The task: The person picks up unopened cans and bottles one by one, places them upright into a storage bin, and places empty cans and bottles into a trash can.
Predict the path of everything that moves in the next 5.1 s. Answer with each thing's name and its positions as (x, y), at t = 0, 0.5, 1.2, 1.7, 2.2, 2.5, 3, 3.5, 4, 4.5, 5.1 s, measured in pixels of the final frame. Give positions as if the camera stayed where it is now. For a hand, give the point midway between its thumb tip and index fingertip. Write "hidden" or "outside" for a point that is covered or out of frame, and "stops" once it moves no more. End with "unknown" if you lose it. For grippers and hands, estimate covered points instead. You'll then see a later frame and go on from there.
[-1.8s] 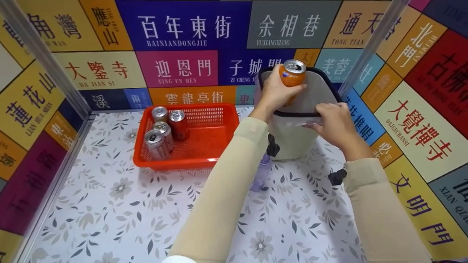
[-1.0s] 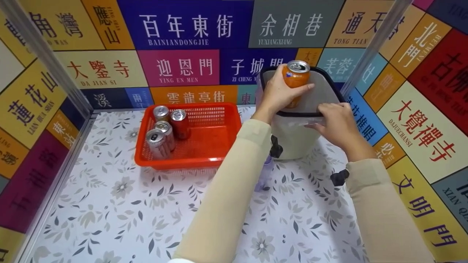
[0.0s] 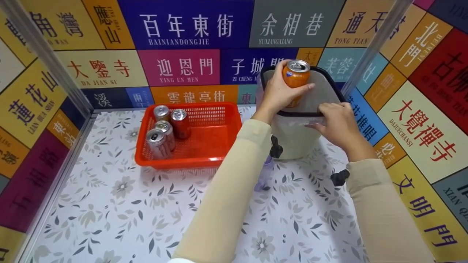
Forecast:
left hand: (305, 69) (306, 71) (305, 71) (279, 85) (262, 121) (260, 139) (266, 159) (274, 160) (273, 163) (274, 164) (274, 160)

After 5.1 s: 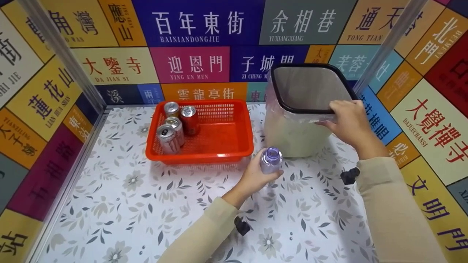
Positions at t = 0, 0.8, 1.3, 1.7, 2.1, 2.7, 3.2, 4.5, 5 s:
clear purple plastic bottle: (270, 167) (256, 141) (256, 116) (256, 85) (261, 69) (278, 61) (304, 78) (308, 79) hidden
left hand: (283, 157) (269, 126) (269, 102) (267, 74) (270, 57) (286, 47) (315, 69) (318, 76) (320, 77)

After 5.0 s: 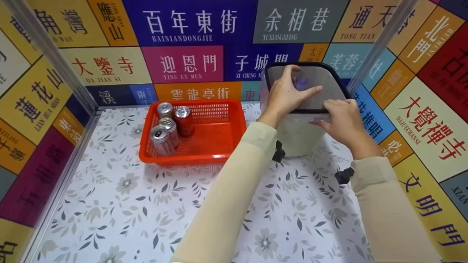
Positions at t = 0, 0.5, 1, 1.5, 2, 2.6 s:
left hand: (314, 76) (314, 76) (315, 79) (309, 95) (265, 126) (188, 162)

